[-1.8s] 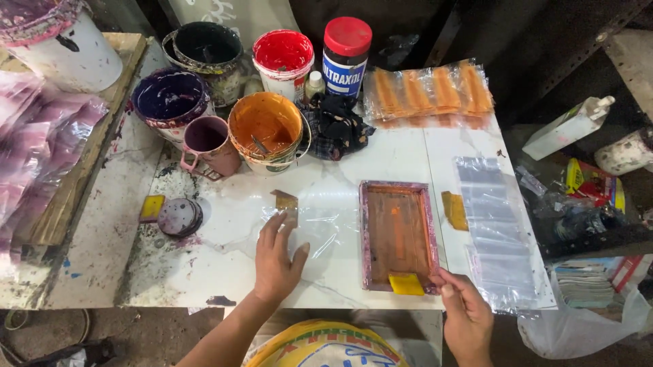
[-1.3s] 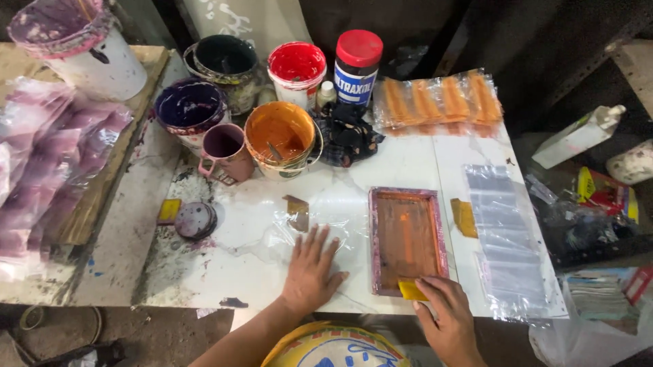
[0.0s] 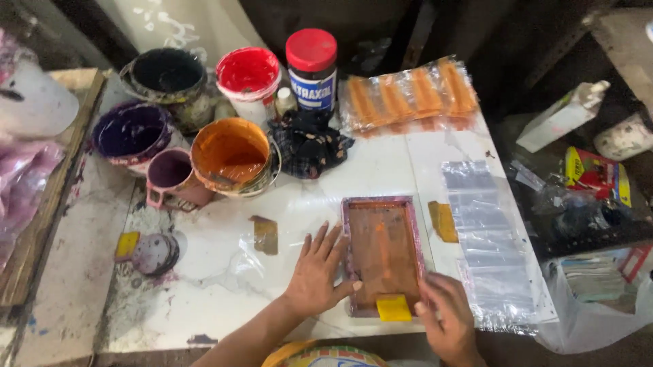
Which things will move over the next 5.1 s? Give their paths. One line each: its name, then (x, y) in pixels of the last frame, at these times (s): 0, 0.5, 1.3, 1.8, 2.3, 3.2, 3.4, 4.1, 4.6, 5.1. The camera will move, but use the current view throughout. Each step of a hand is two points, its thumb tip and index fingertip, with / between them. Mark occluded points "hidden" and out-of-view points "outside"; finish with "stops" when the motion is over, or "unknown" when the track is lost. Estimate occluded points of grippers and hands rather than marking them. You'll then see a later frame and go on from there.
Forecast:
yellow squeegee: (394, 308) (388, 305) (384, 306) (384, 305) (382, 298) (394, 256) (395, 243) (374, 218) (386, 272) (383, 298)
left hand: (360, 281)/(348, 236) (372, 302)/(355, 242) (361, 279)/(355, 235) (367, 313)/(353, 238) (373, 314)/(353, 238) (355, 320)/(353, 246) (356, 319)/(353, 246) (361, 315)/(353, 244) stops
right hand: (420, 303)/(423, 281) (392, 319)/(389, 300) (387, 314)/(382, 304) (388, 315)/(382, 304) (396, 305)/(380, 296) (400, 263)/(399, 258) (401, 247)/(402, 245) (380, 220)/(380, 220) (397, 277)/(392, 275) (391, 296)/(395, 303)

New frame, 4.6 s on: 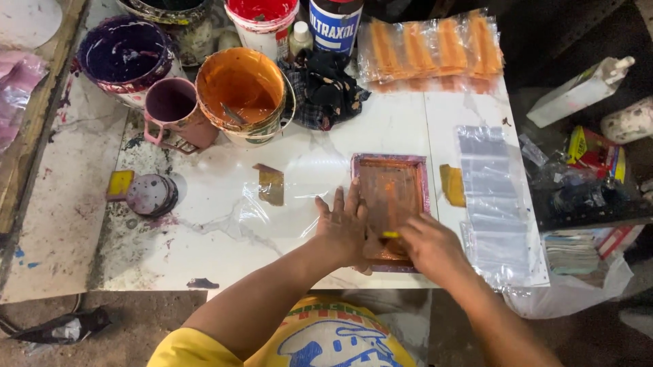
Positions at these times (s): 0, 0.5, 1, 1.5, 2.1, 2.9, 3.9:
yellow squeegee: (391, 234) (387, 258) (397, 252) (408, 193) (387, 179) (387, 196) (398, 222)
right hand: (401, 239)/(396, 237) (395, 256)/(398, 264) (401, 252)/(404, 257) (411, 194)/(411, 194) (393, 181)/(391, 182) (390, 198)/(392, 201) (407, 234)/(401, 227)

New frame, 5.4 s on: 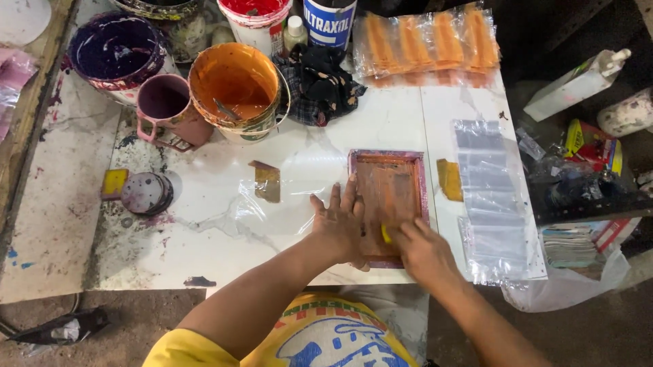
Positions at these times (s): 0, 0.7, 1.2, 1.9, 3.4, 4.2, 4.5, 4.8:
yellow squeegee: (387, 233) (374, 189) (393, 187) (389, 247) (386, 249) (386, 215) (387, 252) (395, 261)
right hand: (398, 246)/(393, 237) (373, 188)/(372, 192) (397, 191)/(398, 186) (397, 251)/(396, 249) (397, 247)/(397, 248) (396, 221)/(389, 216) (393, 256)/(392, 253) (402, 257)/(390, 247)

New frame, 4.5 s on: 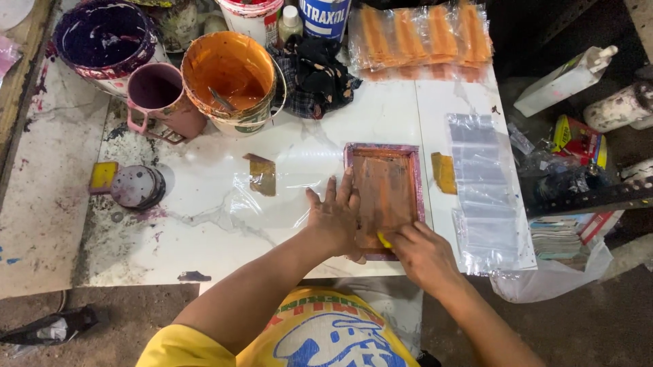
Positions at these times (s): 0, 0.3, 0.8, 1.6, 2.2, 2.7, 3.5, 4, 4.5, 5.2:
purple-edged screen printing frame: (384, 201) (384, 201) (384, 201) (386, 204) (393, 202) (447, 188) (344, 204) (336, 211) (344, 213) (345, 204)
yellow squeegee: (385, 240) (391, 247) (367, 242) stops
left hand: (361, 264)/(354, 193) (363, 262)/(354, 186) (356, 203)/(339, 178) (307, 207)/(290, 176) (306, 210)/(288, 176) (305, 208)/(285, 173) (306, 227)/(305, 209) (297, 222)/(292, 213) (304, 222)/(299, 212) (302, 223)/(305, 204)
right hand: (388, 246)/(387, 244) (397, 247)/(386, 237) (433, 257)/(437, 241) (416, 239)/(425, 216) (424, 239)/(431, 216) (459, 240)/(467, 225) (384, 233)/(391, 220) (376, 250)/(376, 233) (378, 255)/(378, 238) (383, 239)/(384, 218)

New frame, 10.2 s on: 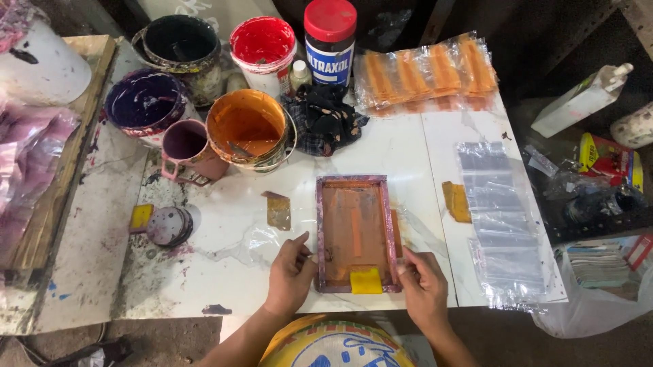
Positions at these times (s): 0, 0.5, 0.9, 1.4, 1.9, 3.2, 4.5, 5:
yellow squeegee: (365, 280) (363, 280) (359, 268) (356, 253) (337, 259) (366, 204) (349, 186) (351, 197)
left hand: (312, 259)/(307, 234) (325, 261)/(312, 230) (340, 272)/(323, 230) (343, 296)/(327, 232) stops
right hand: (400, 270)/(404, 249) (368, 297)/(368, 276) (374, 277)/(362, 261) (367, 255)/(361, 254) (349, 258)/(348, 258) (373, 207)/(374, 204) (359, 189)/(358, 188) (356, 200)/(358, 202)

